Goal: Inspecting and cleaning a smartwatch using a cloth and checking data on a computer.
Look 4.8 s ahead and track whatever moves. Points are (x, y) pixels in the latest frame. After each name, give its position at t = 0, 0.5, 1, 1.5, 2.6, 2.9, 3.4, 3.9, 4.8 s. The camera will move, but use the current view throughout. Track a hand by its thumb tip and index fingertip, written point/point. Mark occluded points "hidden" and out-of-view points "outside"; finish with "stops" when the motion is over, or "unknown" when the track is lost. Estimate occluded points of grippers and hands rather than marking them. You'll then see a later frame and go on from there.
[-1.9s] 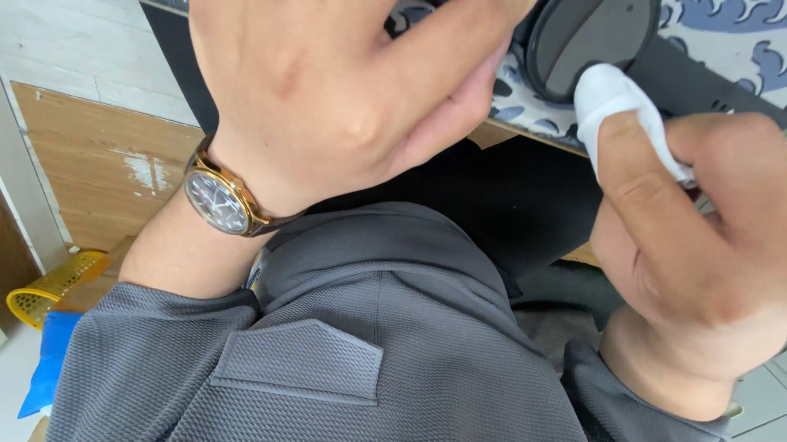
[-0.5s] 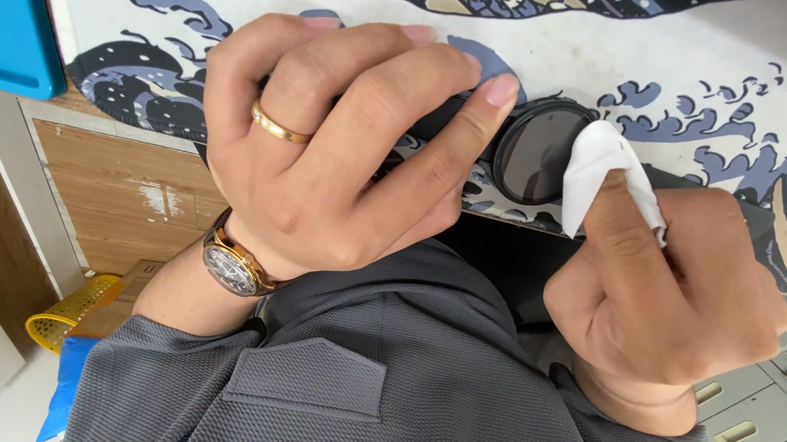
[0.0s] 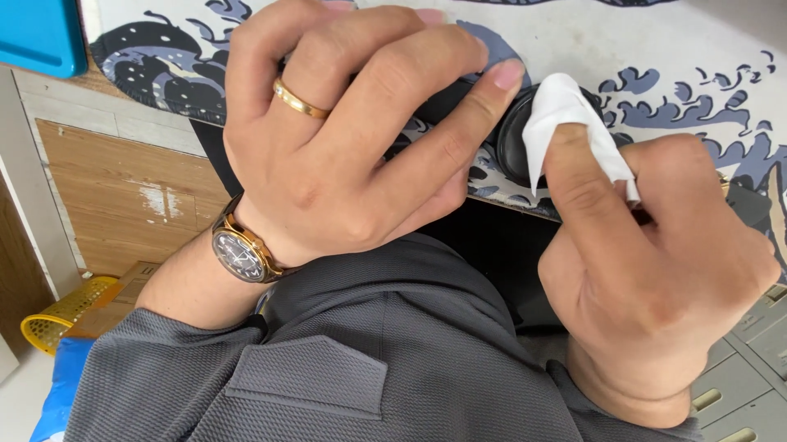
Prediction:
black round smartwatch: (541, 135) (548, 137) (548, 133) (550, 132) (547, 137) (555, 132) (546, 125) (524, 119) (448, 109)
white cleaning cloth: (568, 120) (541, 198) (611, 182) (613, 164) (591, 133) (560, 187) (577, 182) (584, 181) (607, 213)
left hand: (442, 100)/(507, 72) (460, 89)/(507, 74) (457, 82)/(504, 76) (445, 83)/(509, 72) (444, 99)/(507, 75) (447, 101)/(509, 74) (461, 74)/(503, 74) (457, 61)/(490, 67) (392, 91)/(440, 49)
right hand: (610, 130)/(549, 129) (643, 217)/(534, 211) (642, 169)/(606, 189) (645, 165)/(605, 177) (631, 152)/(571, 155) (631, 199)/(551, 204) (648, 227)/(577, 184) (647, 229)/(586, 170) (665, 238)/(592, 204)

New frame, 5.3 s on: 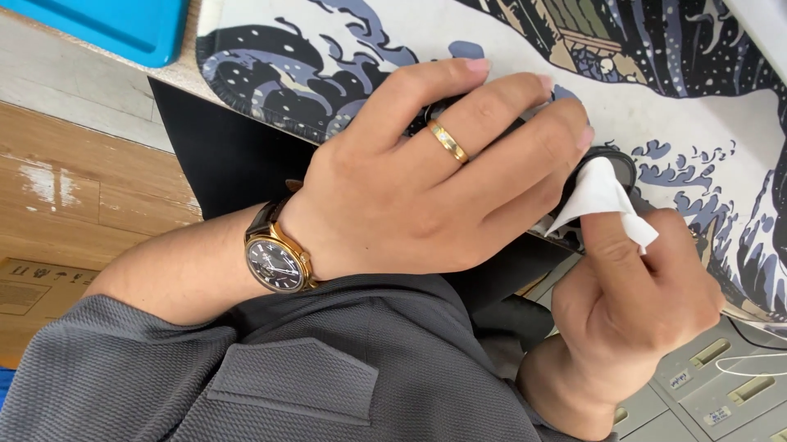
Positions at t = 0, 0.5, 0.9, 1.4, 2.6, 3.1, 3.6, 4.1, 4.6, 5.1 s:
black round smartwatch: (603, 174) (608, 187) (606, 184) (629, 199) (630, 190) (619, 191) (628, 195) stops
white cleaning cloth: (600, 200) (577, 230) (612, 175) (627, 197) (578, 231) (610, 185) (566, 232) (610, 172) (554, 212) (620, 176)
left hand: (561, 145)/(562, 119) (593, 130)/(561, 131) (588, 126)/(575, 134) (590, 137)/(593, 147) (577, 133)/(594, 137) (577, 136)/(586, 143) (578, 137)/(590, 143) (576, 144)/(586, 144) (580, 147)/(598, 139) (577, 137)/(600, 138)
right hand: (650, 246)/(585, 186) (638, 235)/(565, 222) (673, 235)/(600, 174) (664, 253)/(610, 191) (631, 246)/(574, 219) (644, 227)/(585, 188) (631, 252)/(565, 215) (646, 202)/(591, 178) (603, 229)/(547, 215) (648, 218)/(593, 177)

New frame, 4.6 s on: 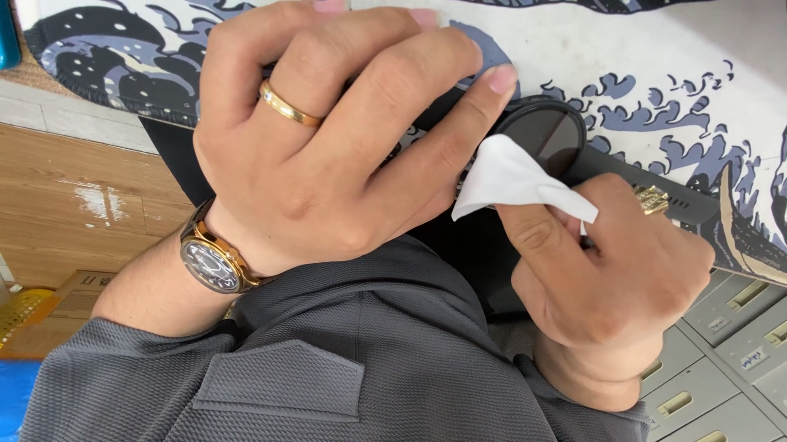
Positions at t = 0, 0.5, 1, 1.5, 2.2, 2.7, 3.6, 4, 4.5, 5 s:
black round smartwatch: (539, 142) (534, 142) (542, 143) (534, 153) (293, 397) outside outside outside hidden hidden
white cleaning cloth: (513, 179) (583, 128) (525, 166) (679, 208) (407, 414) outside outside outside (756, 275) (726, 171)
left hand: (450, 91)/(497, 80) (444, 79)/(495, 79) (469, 81)/(496, 85) (480, 215)/(498, 72) outside/(267, 327) outside outside outside unknown
right hand: (568, 194)/(507, 184) (620, 175)/(553, 133) (597, 204)/(506, 170) (666, 230)/(648, 180) outside/(354, 373) outside outside outside (730, 274)/(774, 241) outside

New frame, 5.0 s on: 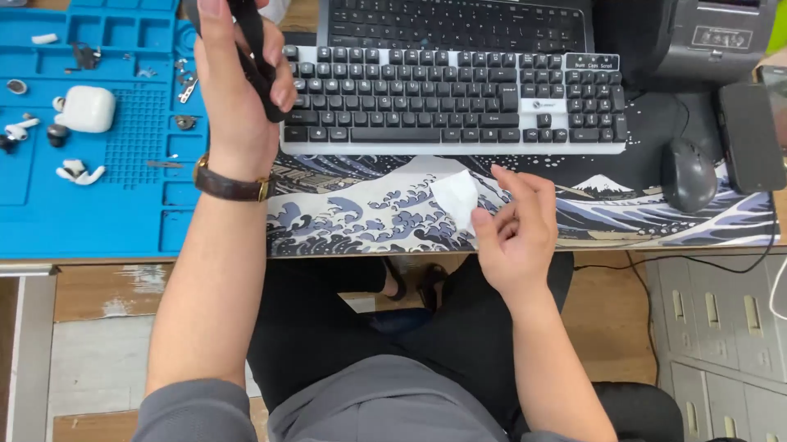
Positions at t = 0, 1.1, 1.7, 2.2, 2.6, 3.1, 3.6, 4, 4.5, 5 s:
black round smartwatch: (240, 31) (243, 61) (252, 61) (255, 33) (248, 24) (246, 25) (247, 26) (261, 30) (320, 65) (331, 65)
black computer mouse: (689, 176) (679, 159) (676, 164) (674, 160) (670, 160) (666, 161) stops
left hand: (199, 10)/(268, 10) (200, 17)/(256, 58) (210, 22)/(268, 70) (207, 10)/(283, 16) (211, 13)/(283, 20) (211, 18)/(282, 19) (214, 19)/(282, 20) (290, 59)/(300, 20) (354, 110)/(326, 20) (363, 115)/(343, 32)
right hand: (492, 207)/(499, 174) (661, 160)/(692, 135) (655, 160)/(681, 134) (656, 159)/(684, 129) (652, 162)/(679, 133) (649, 158)/(672, 133) stops

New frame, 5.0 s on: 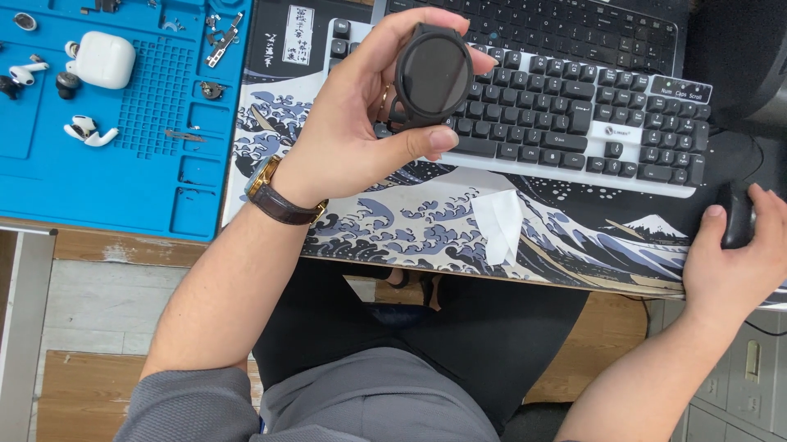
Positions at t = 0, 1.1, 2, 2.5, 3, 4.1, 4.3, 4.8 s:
black round smartwatch: (434, 75) (483, 150) (521, 214) (523, 217) stops
left hand: (459, 138)/(458, 38) (491, 215)/(517, 130) (513, 251)/(541, 188) (519, 253)/(542, 187) (519, 258)/(541, 189) (518, 259)/(543, 192) (520, 254)/(542, 192) (518, 251)/(544, 188)
right hand: (721, 212)/(754, 188) (635, 234)/(642, 212) (522, 215)/(525, 186) (525, 223)/(525, 184) (525, 241)/(529, 179) (529, 251)/(542, 182) (526, 247)/(541, 181) (521, 244)/(539, 177)

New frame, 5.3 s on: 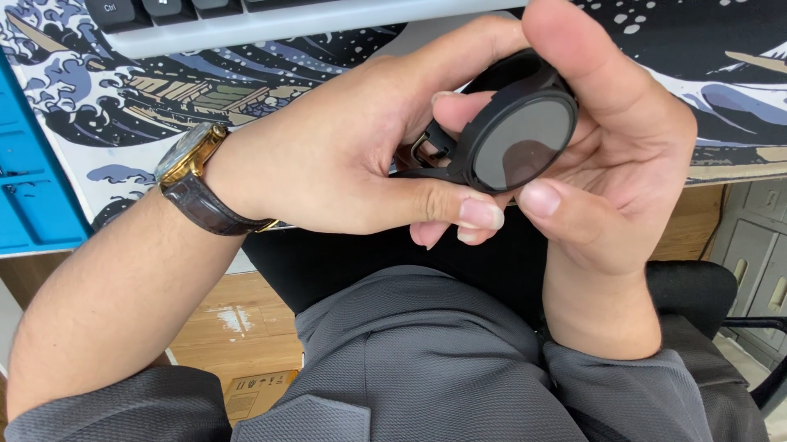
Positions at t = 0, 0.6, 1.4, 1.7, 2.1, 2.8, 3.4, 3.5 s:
black round smartwatch: (520, 139) (517, 91) (503, 73) (478, 88) (519, 115) (521, 136) (515, 140) (513, 141)
left hand: (505, 217)/(565, 59) (489, 150)/(533, 111) (466, 83)/(489, 142) (457, 108)/(450, 165) (484, 182)/(564, 36) (484, 209)/(559, 30) (474, 207)/(555, 13) (477, 214)/(554, 30)
right hand: (527, 186)/(563, 8) (538, 148)/outside (551, 124)/outside (523, 132)/(501, 12) (544, 168)/(586, 5) (512, 195)/(589, 72) (508, 185)/(586, 80) (505, 183)/(582, 83)

